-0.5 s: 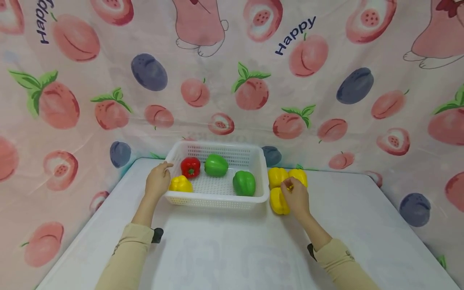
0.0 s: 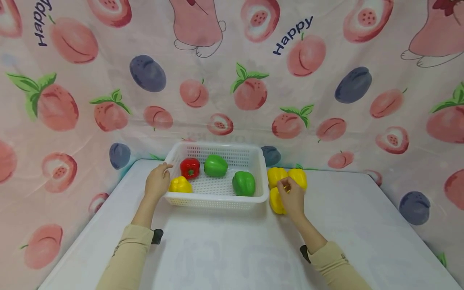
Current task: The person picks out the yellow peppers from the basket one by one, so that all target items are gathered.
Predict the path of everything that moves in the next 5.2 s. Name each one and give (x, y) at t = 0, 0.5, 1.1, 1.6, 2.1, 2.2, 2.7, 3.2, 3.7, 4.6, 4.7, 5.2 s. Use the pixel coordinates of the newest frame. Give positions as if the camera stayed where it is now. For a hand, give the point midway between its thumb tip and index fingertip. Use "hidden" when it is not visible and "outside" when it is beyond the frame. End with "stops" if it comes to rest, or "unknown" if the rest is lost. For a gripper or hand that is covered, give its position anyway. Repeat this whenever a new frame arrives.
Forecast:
right hand: (279, 182) (271, 182) (262, 178) (256, 178) (252, 178) (250, 179) (243, 176) (234, 174) (227, 173) (206, 176) (204, 176) (196, 177)

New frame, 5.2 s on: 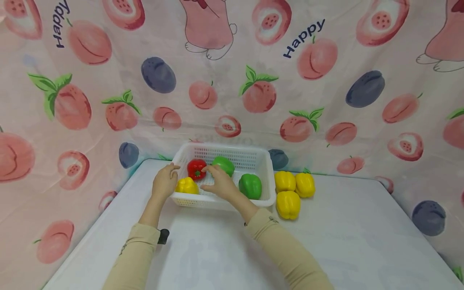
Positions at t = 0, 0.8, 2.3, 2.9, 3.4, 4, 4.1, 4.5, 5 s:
right hand: (203, 179) (192, 181) (185, 182) (185, 185) (186, 185) (190, 182) (191, 182) (191, 183) (193, 179)

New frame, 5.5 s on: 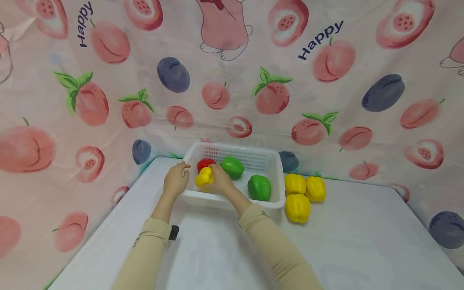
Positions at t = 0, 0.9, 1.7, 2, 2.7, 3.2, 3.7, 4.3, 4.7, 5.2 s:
yellow bell pepper: (206, 177) (209, 181) (216, 174) (223, 174) (236, 173) (248, 176) (255, 182) (270, 188) (278, 188) (287, 189)
right hand: (208, 175) (210, 179) (220, 174) (226, 172) (240, 171) (252, 175) (261, 180) (271, 183) (278, 183) (287, 185)

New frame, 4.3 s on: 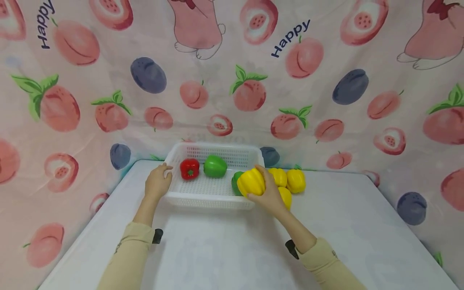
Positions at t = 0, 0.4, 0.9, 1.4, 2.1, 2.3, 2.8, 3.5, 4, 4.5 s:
yellow bell pepper: (252, 184) (259, 183) (267, 183) (275, 185) (289, 195) (291, 196) (299, 196) (306, 195) (306, 198) (302, 198)
right hand: (252, 179) (259, 178) (267, 179) (275, 182) (288, 190) (290, 191) (299, 191) (307, 191) (306, 192) (303, 194)

